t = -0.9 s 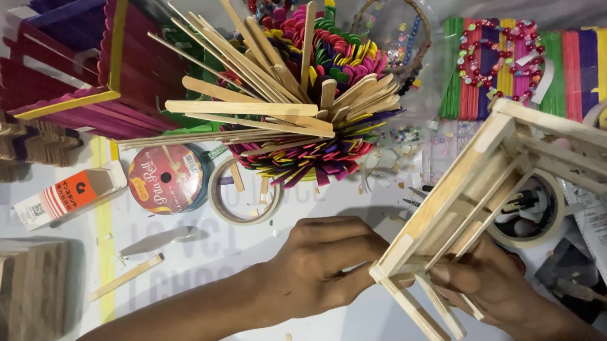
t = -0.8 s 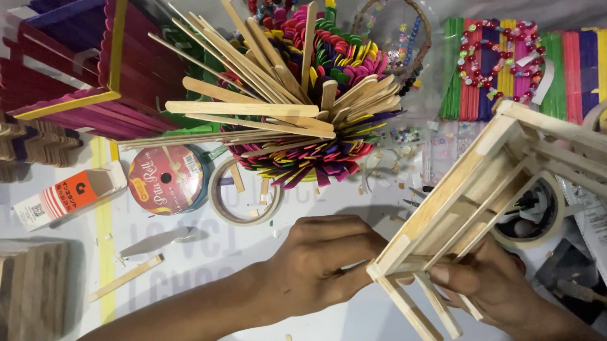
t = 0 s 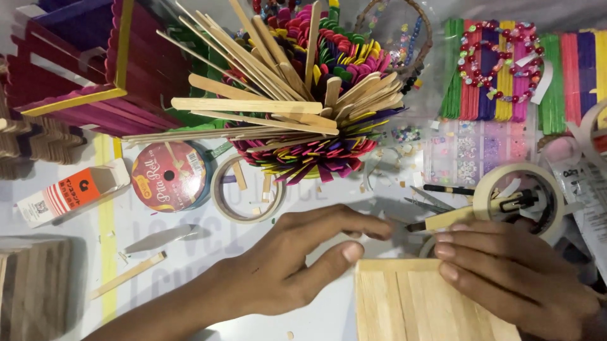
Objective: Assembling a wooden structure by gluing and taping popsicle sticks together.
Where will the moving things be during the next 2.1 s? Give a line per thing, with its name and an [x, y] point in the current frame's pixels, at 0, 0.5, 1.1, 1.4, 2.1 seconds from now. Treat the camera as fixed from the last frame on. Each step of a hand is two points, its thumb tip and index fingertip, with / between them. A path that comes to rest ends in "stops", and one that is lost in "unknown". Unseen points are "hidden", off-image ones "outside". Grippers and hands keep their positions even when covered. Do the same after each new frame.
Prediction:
wooden popsicle stick structure: [432, 301] [425, 298] [418, 288] [394, 277] [371, 285]
left hand: [357, 244]/[389, 230] [385, 298]/[407, 247] [354, 252]/[380, 225] [273, 288]/[283, 242] [169, 263]/[121, 227]
right hand: [482, 315]/[440, 266] [465, 290]/[436, 251] [454, 271]/[434, 241] [443, 279]/[440, 258] [436, 267]/[399, 262]

